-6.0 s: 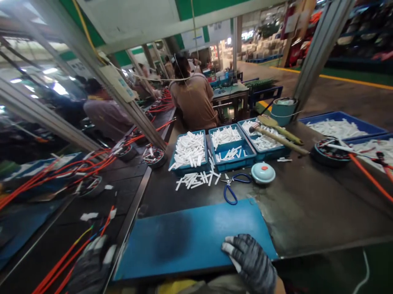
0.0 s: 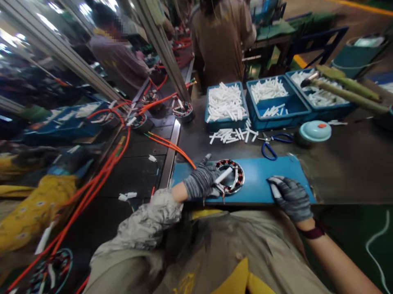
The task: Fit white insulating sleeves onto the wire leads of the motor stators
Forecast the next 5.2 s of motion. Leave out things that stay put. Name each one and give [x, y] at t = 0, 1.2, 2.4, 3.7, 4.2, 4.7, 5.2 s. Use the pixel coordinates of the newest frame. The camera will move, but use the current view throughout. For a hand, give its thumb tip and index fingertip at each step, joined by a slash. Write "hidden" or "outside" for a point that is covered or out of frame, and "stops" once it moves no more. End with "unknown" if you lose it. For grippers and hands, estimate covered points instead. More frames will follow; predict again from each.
motor stator with orange leads: [228, 176] [226, 180] [226, 180] [217, 173] stops
white insulating sleeve: hidden hidden hidden [251, 153] [247, 171] [233, 170] [232, 169]
left hand: [221, 198]/[227, 179] [223, 172]/[228, 166] [220, 170]/[217, 171] [234, 201]/[221, 162] [214, 181]/[218, 173] stops
right hand: [273, 186]/[268, 180] [241, 172]/[231, 163] [231, 169]/[227, 167] [249, 154]/[247, 150] [244, 173]/[243, 169] [231, 165]/[234, 180] [233, 155]/[229, 158]

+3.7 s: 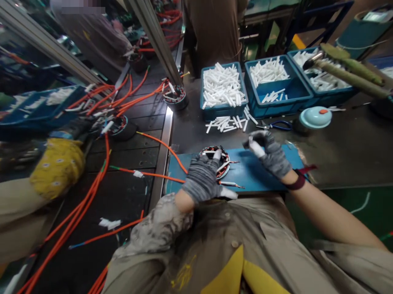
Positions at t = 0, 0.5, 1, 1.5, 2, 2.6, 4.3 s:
motor stator with orange leads: [215, 163] [215, 163] [214, 161] [214, 163] [214, 162] [214, 163] [136, 188]
white insulating sleeve: [251, 141] [247, 160] [232, 159] [231, 158] [233, 156] [235, 156] [130, 166]
white insulating sleeve: hidden hidden hidden hidden [253, 131] [253, 177] [137, 163]
left hand: [233, 190]/[219, 151] [212, 171]/[216, 163] [210, 172]/[216, 163] [213, 170]/[217, 161] [220, 178]/[220, 172] [219, 178]/[220, 172] [149, 182]/[142, 180]
right hand: [249, 142]/[247, 138] [243, 162]/[242, 158] [231, 154]/[233, 169] [232, 144]/[228, 147] [259, 137]/[261, 132] [260, 177]/[254, 174] [255, 166]/[251, 164]

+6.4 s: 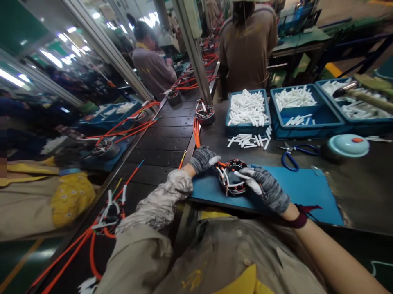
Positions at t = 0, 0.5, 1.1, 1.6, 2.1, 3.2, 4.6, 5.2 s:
motor stator with orange leads: [234, 177] [237, 180] [237, 184] [235, 184] [234, 184] [235, 165] [231, 162] [231, 164]
left hand: [218, 159]/[215, 163] [227, 170]/[227, 160] [241, 173]/[246, 166] [230, 174]/[234, 171] [232, 179]/[226, 180] [230, 167]/[233, 155] [231, 170]/[236, 163] [226, 184]/[232, 179]
right hand: [247, 180]/[238, 174] [266, 182]/[263, 174] [260, 177]/[250, 166] [236, 179]/[233, 179] [229, 179]/[234, 176] [261, 155]/[262, 150] [254, 149]/[248, 152] [263, 148]/[267, 143]

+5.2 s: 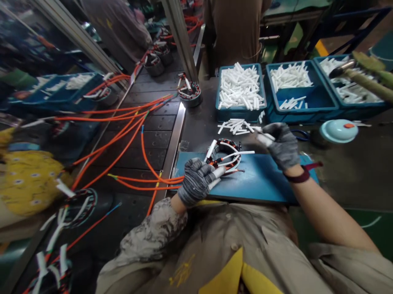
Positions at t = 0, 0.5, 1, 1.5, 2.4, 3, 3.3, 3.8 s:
white insulating sleeve: [256, 129] [255, 172] [254, 173] [252, 168] [248, 178] hidden hidden hidden
right hand: [258, 135]/[261, 129] [249, 173]/[248, 169] [251, 173]/[250, 168] [248, 170]/[247, 165] [244, 181]/[241, 178] [235, 197]/[242, 203] [237, 198]/[245, 205] [258, 135]/[277, 112]

